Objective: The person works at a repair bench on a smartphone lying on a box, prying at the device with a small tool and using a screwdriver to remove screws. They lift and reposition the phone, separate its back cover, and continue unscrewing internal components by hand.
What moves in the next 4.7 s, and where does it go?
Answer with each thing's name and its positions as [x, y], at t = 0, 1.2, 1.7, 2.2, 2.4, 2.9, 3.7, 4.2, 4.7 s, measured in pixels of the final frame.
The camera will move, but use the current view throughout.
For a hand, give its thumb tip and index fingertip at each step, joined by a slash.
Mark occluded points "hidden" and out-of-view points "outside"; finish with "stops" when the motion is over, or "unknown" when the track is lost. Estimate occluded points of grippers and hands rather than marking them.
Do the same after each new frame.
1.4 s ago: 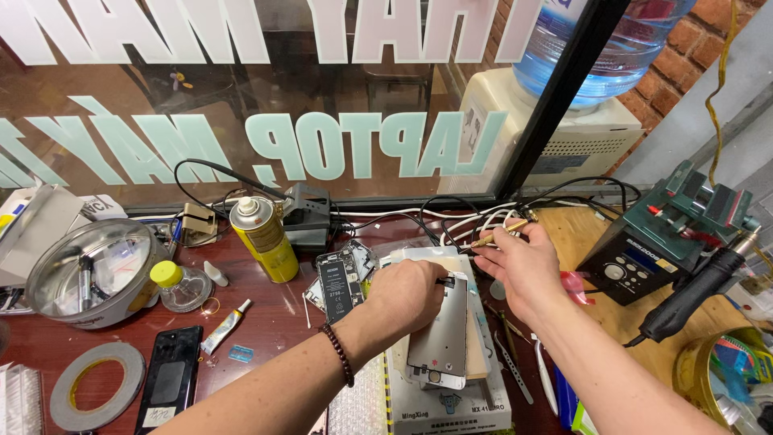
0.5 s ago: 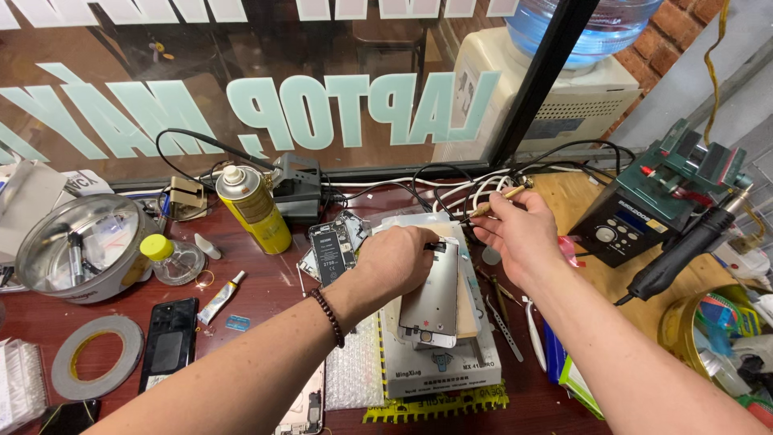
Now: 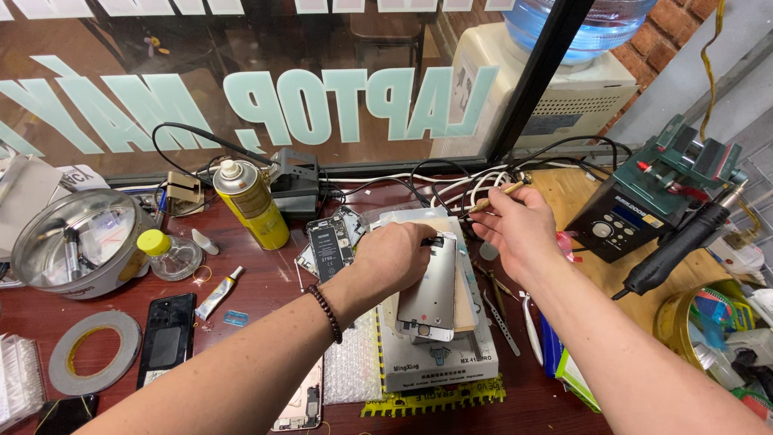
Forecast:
gold precision screwdriver: [495, 197] [486, 200] [490, 200] [455, 182] [444, 182] [474, 182] [299, 246] [297, 263] [293, 262]
left hand: [424, 251]/[432, 239] [425, 250]/[432, 240] [431, 245]/[432, 240] [443, 257]/[426, 252] [438, 251]/[428, 251] [446, 244]/[435, 242] [203, 276]/[236, 274] [212, 280]/[254, 286] [217, 277]/[251, 285]
right hand: [493, 190]/[497, 193] [485, 193]/[489, 195] [491, 193]/[494, 195] [452, 182]/[458, 179] [443, 177]/[446, 179] [475, 176]/[480, 181] [297, 243]/[299, 239] [295, 257]/[301, 258] [291, 255]/[296, 257]

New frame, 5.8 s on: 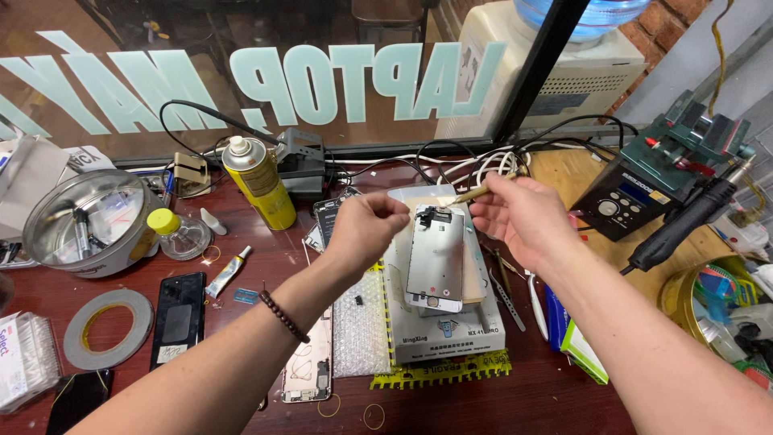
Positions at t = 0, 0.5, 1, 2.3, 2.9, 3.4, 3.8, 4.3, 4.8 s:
gold precision screwdriver: [482, 190] [470, 221] [485, 211] [468, 216] [473, 218] [473, 217] [475, 218] [484, 199] [483, 196]
left hand: [408, 216]/[406, 215] [440, 251]/[429, 238] [429, 248]/[429, 244] [420, 248]/[425, 245] [439, 251]/[431, 243] [433, 249]/[430, 247] [428, 251]/[428, 248] [454, 228]/[441, 229] [449, 223]/[442, 229]
right hand: [493, 175]/[489, 187] [478, 206]/[474, 215] [493, 201]/[489, 209] [461, 215]/[464, 209] [467, 215]/[472, 212] [466, 215]/[470, 213] [468, 213]/[474, 212] [484, 191]/[480, 193] [483, 191]/[484, 183]

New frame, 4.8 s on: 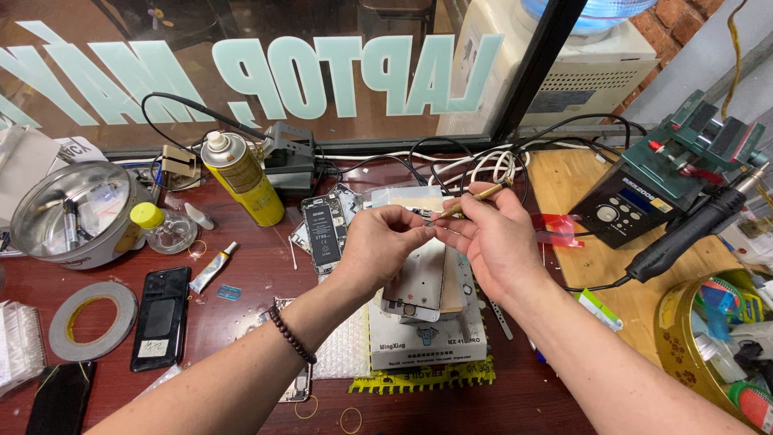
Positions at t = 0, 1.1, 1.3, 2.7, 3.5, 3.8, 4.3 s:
gold precision screwdriver: [469, 202] [470, 195] [472, 197] [470, 184] [467, 187] [466, 187] [455, 186]
left hand: [432, 229]/[425, 235] [435, 228]/[424, 237] [437, 230]/[425, 238] [431, 241]/[425, 219] stops
right hand: [468, 196]/[471, 188] [465, 195]/[473, 183] [468, 194]/[475, 184] [460, 185]/[496, 144] [458, 192]/[491, 148] [457, 192]/[490, 148] [444, 195]/[465, 150]

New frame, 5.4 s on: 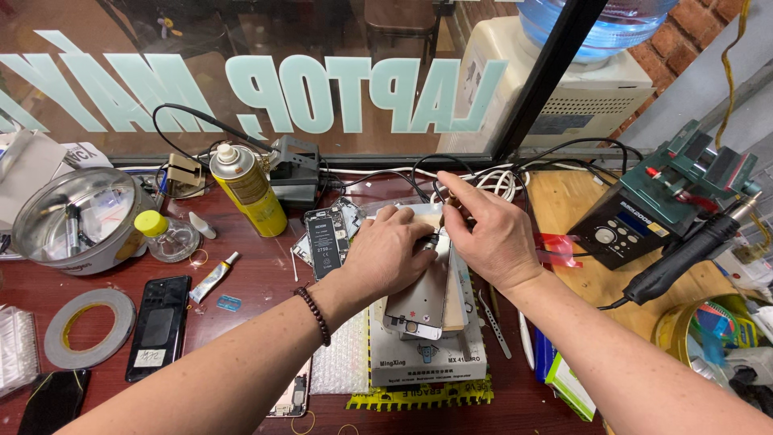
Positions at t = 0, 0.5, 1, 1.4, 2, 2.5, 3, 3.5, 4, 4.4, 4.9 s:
gold precision screwdriver: [444, 210] [451, 209] [451, 208] [450, 209] [468, 230] [462, 234] [466, 230] [464, 235] [475, 232] [468, 217] [460, 234]
left hand: [432, 256]/[427, 237] [430, 253]/[427, 232] [430, 251]/[431, 232] [417, 234]/[431, 228] [411, 241]/[414, 227] [414, 279]/[410, 271] [421, 268]/[419, 265] [420, 271]/[414, 266] [421, 264]/[414, 249] [438, 227]/[432, 222] [435, 239]/[431, 239]
right hand: [447, 208]/[443, 171] [452, 205]/[450, 173] [453, 199]/[452, 173] [450, 209]/[449, 172] [461, 230]/[489, 193] [453, 235]/[480, 200] [455, 231]/[483, 197] [456, 233]/[485, 200] [474, 230]/[488, 213] [473, 213]/[479, 205] [466, 228]/[473, 218]

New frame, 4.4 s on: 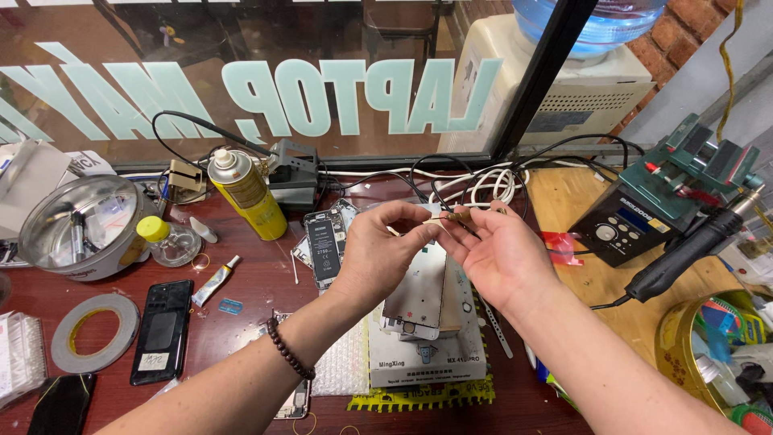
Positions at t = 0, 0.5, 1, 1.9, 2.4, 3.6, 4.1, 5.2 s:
gold precision screwdriver: [465, 216] [458, 234] [474, 190] [468, 201] [469, 205] [459, 199] [457, 198] [435, 208]
left hand: [435, 227]/[429, 222] [432, 239]/[429, 239] [430, 236]/[422, 241] [428, 243]/[420, 249] [429, 246]/[421, 251] [440, 275]/[423, 235] stops
right hand: [470, 212]/[475, 204] [464, 227]/[471, 218] [467, 188]/[502, 144] [461, 204]/[493, 157] [462, 209]/[493, 161] [453, 201]/[477, 157] [450, 204]/[473, 158] [434, 200]/[427, 171]

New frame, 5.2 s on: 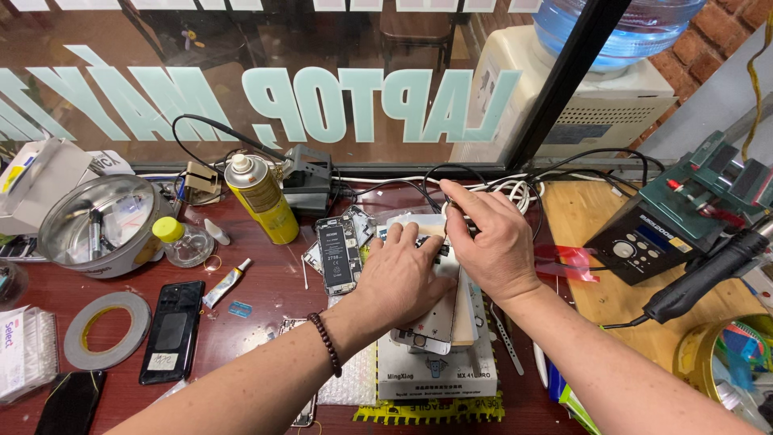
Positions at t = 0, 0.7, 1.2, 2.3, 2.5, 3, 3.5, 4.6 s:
gold precision screwdriver: [449, 221] [448, 220] [483, 208] [476, 236] [478, 235] [481, 224] [478, 225] [492, 201]
left hand: [448, 286]/[434, 246] [451, 283]/[436, 245] [420, 268]/[413, 241] [444, 267]/[432, 264] [443, 261]/[435, 262] [442, 260]/[429, 267] [442, 261]/[427, 268] [446, 281]/[433, 254]
right hand: [449, 212]/[443, 183] [448, 212]/[441, 183] [475, 213]/[501, 170] [473, 236]/[496, 210] [476, 234]/[496, 207] [476, 225]/[503, 188] [470, 228]/[498, 187] [480, 208]/[515, 164]

